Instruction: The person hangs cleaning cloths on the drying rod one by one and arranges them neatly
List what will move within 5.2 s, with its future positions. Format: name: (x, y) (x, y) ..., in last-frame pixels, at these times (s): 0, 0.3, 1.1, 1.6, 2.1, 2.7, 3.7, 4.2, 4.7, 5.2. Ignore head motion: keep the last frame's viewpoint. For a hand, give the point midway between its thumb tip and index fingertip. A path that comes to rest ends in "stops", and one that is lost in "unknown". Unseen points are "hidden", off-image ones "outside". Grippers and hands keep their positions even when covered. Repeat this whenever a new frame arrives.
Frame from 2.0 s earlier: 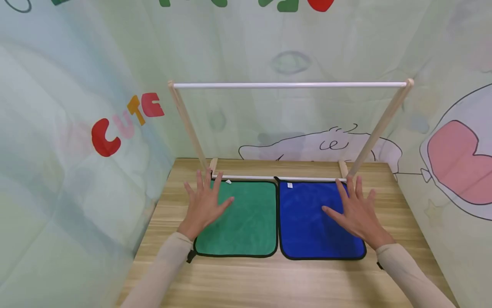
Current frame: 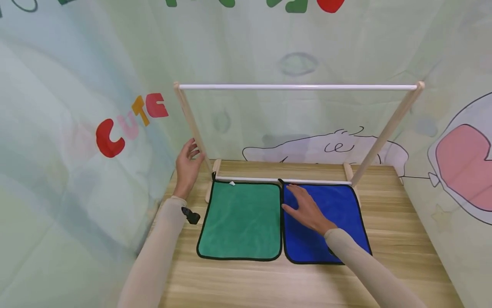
green cleaning cloth: (243, 220) (243, 220) (243, 220) (241, 220) (242, 221) (243, 223) (244, 223) (243, 221) (250, 210) (255, 173)
right hand: (275, 195) (267, 197) (252, 192) (250, 194) (251, 193) (253, 196) (252, 196) (250, 189) (246, 174) (246, 151)

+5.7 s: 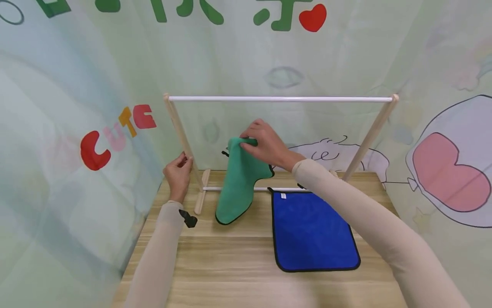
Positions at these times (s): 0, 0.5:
green cleaning cloth: (240, 178) (233, 158)
right hand: (231, 143) (226, 125)

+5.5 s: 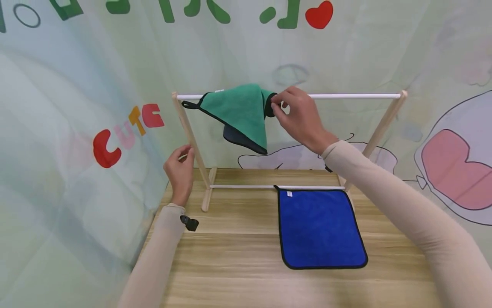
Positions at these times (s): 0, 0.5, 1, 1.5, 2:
left hand: (185, 147) (211, 139) (234, 136) (231, 129) (200, 103)
right hand: (263, 106) (258, 116) (253, 115) (253, 107) (264, 96)

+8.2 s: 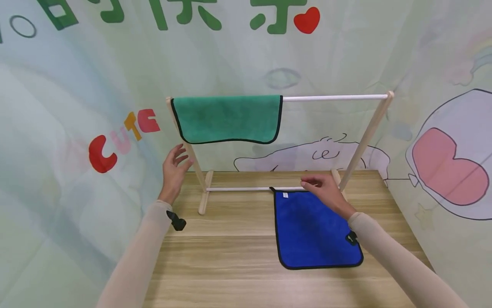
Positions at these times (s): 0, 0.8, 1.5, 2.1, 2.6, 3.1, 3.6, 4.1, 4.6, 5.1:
right hand: (291, 182) (299, 202) (301, 209) (303, 209) (302, 208) (302, 207) (302, 210) (303, 212) (303, 212) (302, 208)

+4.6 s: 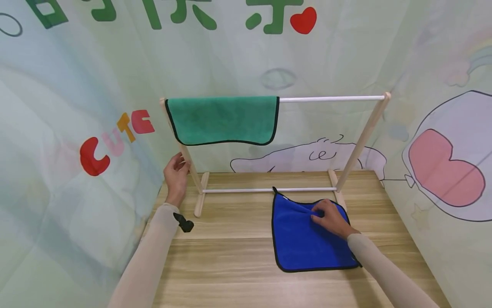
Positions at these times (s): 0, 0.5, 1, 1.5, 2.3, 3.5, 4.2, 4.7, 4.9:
blue cleaning cloth: (312, 234) (310, 234) (309, 224) (308, 215) (309, 205) (317, 187) (323, 171) (325, 156) (326, 150)
right hand: (301, 214) (299, 210) (300, 202) (305, 194) (308, 189) (317, 167) (324, 147) (327, 131) (328, 124)

